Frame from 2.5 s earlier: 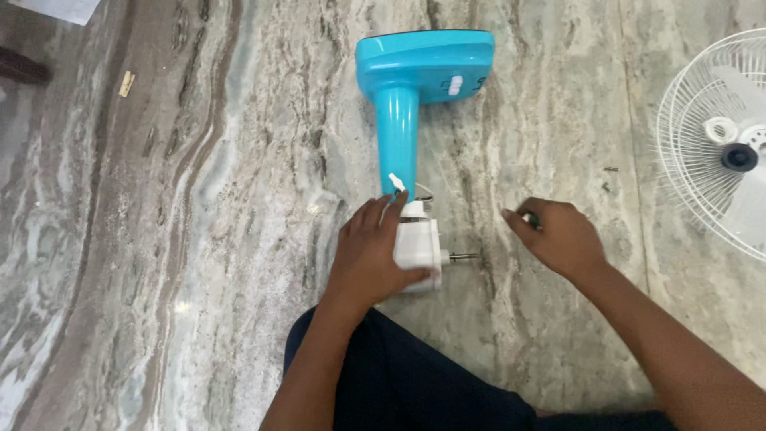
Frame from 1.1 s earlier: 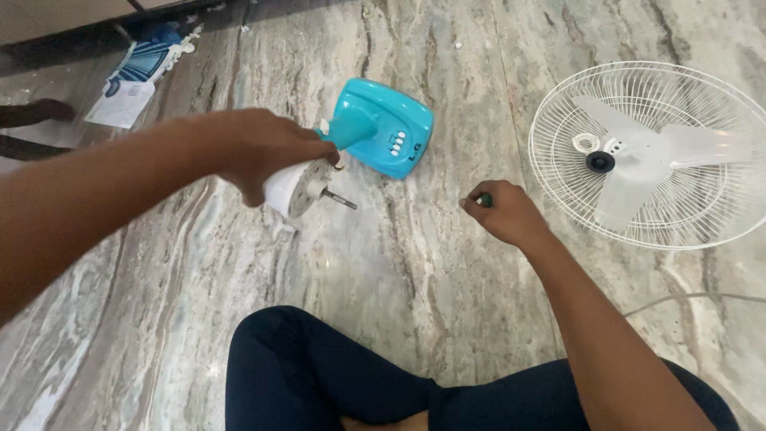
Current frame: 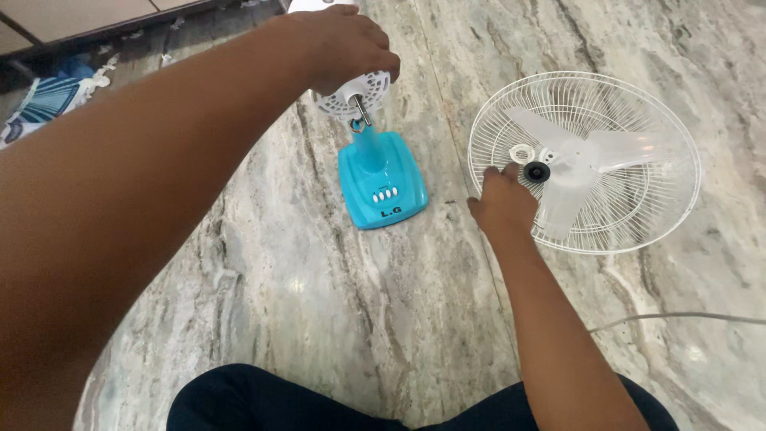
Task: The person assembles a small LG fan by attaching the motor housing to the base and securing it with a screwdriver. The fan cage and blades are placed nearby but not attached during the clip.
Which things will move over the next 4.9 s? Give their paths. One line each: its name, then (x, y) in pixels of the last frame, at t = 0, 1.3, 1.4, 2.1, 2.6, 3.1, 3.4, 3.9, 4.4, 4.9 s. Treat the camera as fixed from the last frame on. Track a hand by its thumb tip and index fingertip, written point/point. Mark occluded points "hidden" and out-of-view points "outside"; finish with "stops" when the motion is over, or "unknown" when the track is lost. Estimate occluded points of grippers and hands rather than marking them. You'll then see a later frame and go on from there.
table fan body with turquoise base and white motor: (365, 134) (352, 117) stops
green-handled screwdriver: hidden hidden hidden hidden hidden hidden hidden hidden (578, 170) (614, 241)
white wire rear grille with perforated hub: (577, 165) (577, 165) (577, 165) (511, 186) (352, 288) (192, 203) (205, 228) (315, 153) (379, 178) (634, 116)
white wire front grille holding fan blades and nuts: (580, 162) (616, 157) (633, 152) (716, 171) (648, 176) (630, 178) (603, 206) stops
left hand: (327, 91)/(390, 76) (468, 187)/(476, 152) (487, 208)/(478, 204) (428, 246)/(414, 217) (267, 393)/(262, 372) (238, 357)/(213, 328) (279, 343)/(254, 322) (282, 334)/(238, 287) (181, 324)/(215, 268) (351, 89)/(337, 58)
right hand: (472, 203)/(487, 185) (560, 224)/(555, 214) (570, 224)/(559, 211) (618, 215)/(616, 204) (563, 232)/(565, 226) (540, 242)/(543, 226) (468, 211)/(490, 194) (463, 199)/(464, 188) (524, 162)/(526, 155) (654, 216)/(661, 218)

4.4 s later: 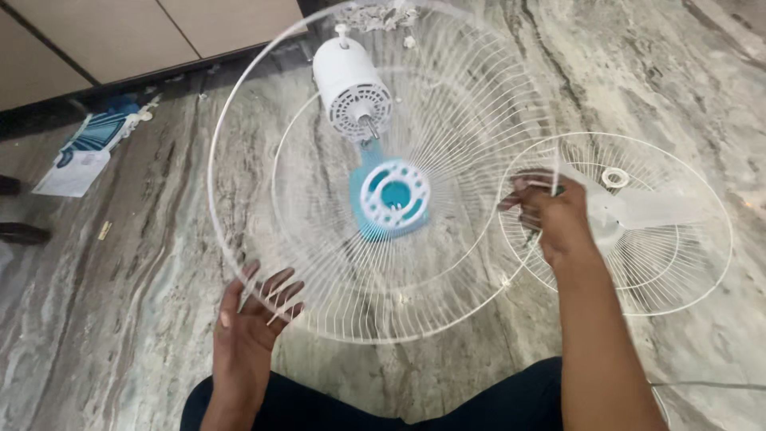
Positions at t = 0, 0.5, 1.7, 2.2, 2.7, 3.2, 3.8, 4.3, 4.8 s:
table fan body with turquoise base and white motor: (369, 141) (369, 141) (335, 217) (332, 222) (331, 213) (322, 214) stops
green-handled screwdriver: (557, 189) (598, 259) (451, 245) hidden hidden hidden hidden (453, 238) (403, 204)
white wire rear grille with perforated hub: (395, 195) (606, 153) (590, 225) stops
left hand: (236, 302)/(260, 263) (379, 122)/(369, 100) (333, 143)/(271, 102) (318, 136)/(268, 117) (308, 118)/(281, 117) (343, 230)/(294, 173) (324, 233)/(303, 156) (326, 226)/(310, 156) (322, 222)/(302, 158)
right hand: (513, 183)/(515, 178) (630, 236)/(636, 238) (450, 254)/(455, 241) (462, 254)/(464, 248) (464, 258)/(463, 251) (465, 259)/(465, 254) (457, 258)/(462, 257) (439, 240)/(444, 238) (371, 204)/(371, 197)

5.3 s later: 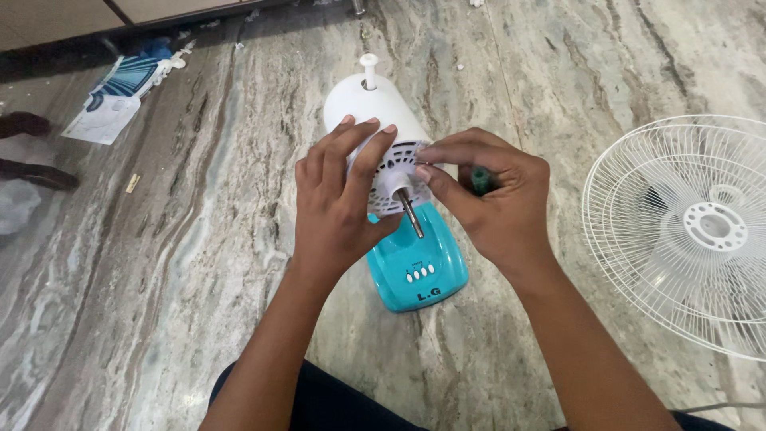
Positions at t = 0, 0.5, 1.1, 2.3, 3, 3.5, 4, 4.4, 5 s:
green-handled screwdriver: (481, 180) (461, 184) (446, 180) (455, 163) (473, 191) (447, 195) (421, 202) stops
small metal screw: (418, 163) (407, 166) (391, 164) (390, 169) hidden hidden hidden hidden hidden
right hand: (422, 175)/(422, 156) (411, 177)/(415, 160) (397, 174)/(402, 161) (398, 173)/(439, 182) (475, 198)/(481, 182) (455, 216)/(450, 193) (435, 225)/(431, 206) (435, 223)/(431, 204) (428, 219)/(430, 196)

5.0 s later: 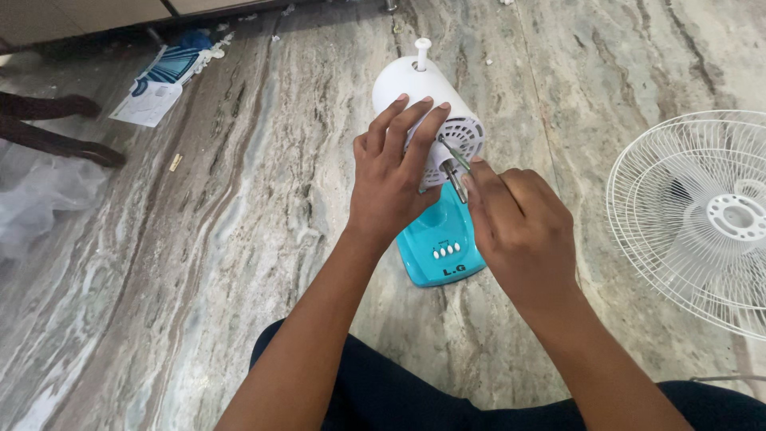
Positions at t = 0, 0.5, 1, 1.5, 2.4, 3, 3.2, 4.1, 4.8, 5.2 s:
green-handled screwdriver: (466, 166) (470, 175) (469, 174) (473, 174) (475, 171) (477, 167) (474, 170) (483, 171) stops
left hand: (434, 189)/(444, 111) (435, 187)/(445, 110) (436, 190)/(442, 111) (437, 185)/(445, 109) (450, 75)/(436, 78) (444, 73)/(430, 82) (446, 74)/(431, 83) stops
right hand: (470, 185)/(474, 162) (461, 182)/(479, 174) (462, 183)/(479, 167) (469, 180)/(486, 167) (467, 179)/(491, 175) (477, 179)/(495, 179) (465, 177)/(492, 201) (476, 174)/(475, 157) (479, 176)/(476, 154) (490, 190)/(473, 159)

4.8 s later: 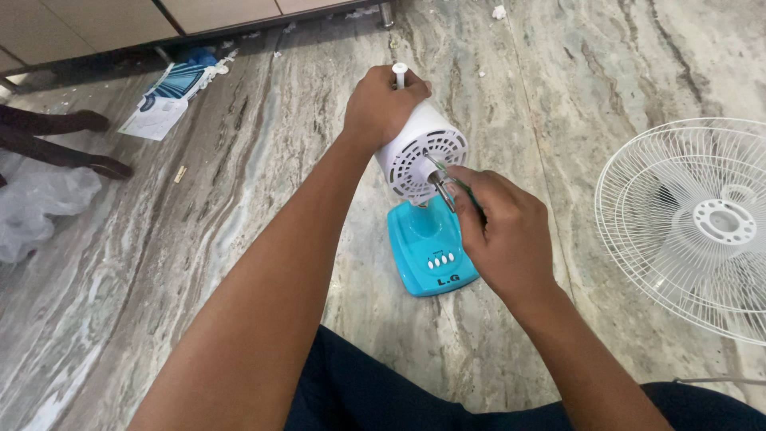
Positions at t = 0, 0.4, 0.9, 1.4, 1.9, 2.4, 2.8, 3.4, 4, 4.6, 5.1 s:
table fan body with turquoise base and white motor: (423, 187) (424, 186) (424, 189) (419, 198) (420, 202) (422, 227) (416, 238) (417, 236) (426, 241) stops
green-handled screwdriver: (457, 183) (460, 181) (449, 179) (512, 149) (451, 237) (443, 241) (452, 223) (469, 193) (464, 207) stops
small metal screw: hidden hidden hidden (412, 162) (412, 162) (412, 162) (412, 162) (412, 162) (412, 162) (406, 176) (411, 180)
left hand: (427, 88)/(416, 97) (426, 88)/(415, 95) (429, 88)/(417, 98) (419, 237)/(358, 167) (436, 207)/(402, 134) (433, 223)/(377, 141) (415, 225)/(345, 144) (425, 230)/(351, 150) (443, 234)/(380, 157) stops
right hand: (455, 192)/(452, 171) (465, 204)/(448, 176) (451, 191)/(457, 183) (511, 159)/(513, 187) (416, 254)/(442, 212) (409, 261)/(421, 232) (414, 280)/(426, 230) (475, 194)/(459, 180) (456, 207)/(462, 188) (458, 204)/(464, 191) (463, 201)/(470, 191)

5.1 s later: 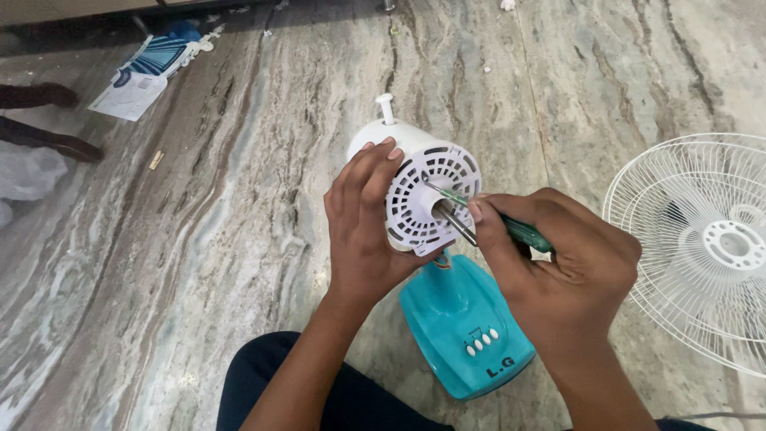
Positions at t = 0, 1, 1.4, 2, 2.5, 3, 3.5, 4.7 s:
green-handled screwdriver: (491, 214) (486, 216) (478, 209) (475, 208) (474, 202) (482, 200) (475, 210) (498, 206)
small metal screw: (425, 178) (424, 180) (423, 177) (426, 172) (426, 176) (428, 176) (427, 173) (441, 179)
left hand: (459, 238)/(396, 153) (459, 241)/(394, 158) (456, 234)/(394, 154) (456, 226)/(396, 152) (456, 228)/(398, 154) (458, 232)/(399, 155) (457, 225)/(397, 152) (465, 235)/(412, 161)
right hand: (483, 205)/(492, 194) (476, 206)/(488, 197) (468, 211)/(489, 191) (456, 214)/(488, 203) (474, 215)/(496, 213) (487, 214)/(503, 206) (465, 224)/(498, 199) (490, 209)/(516, 190)

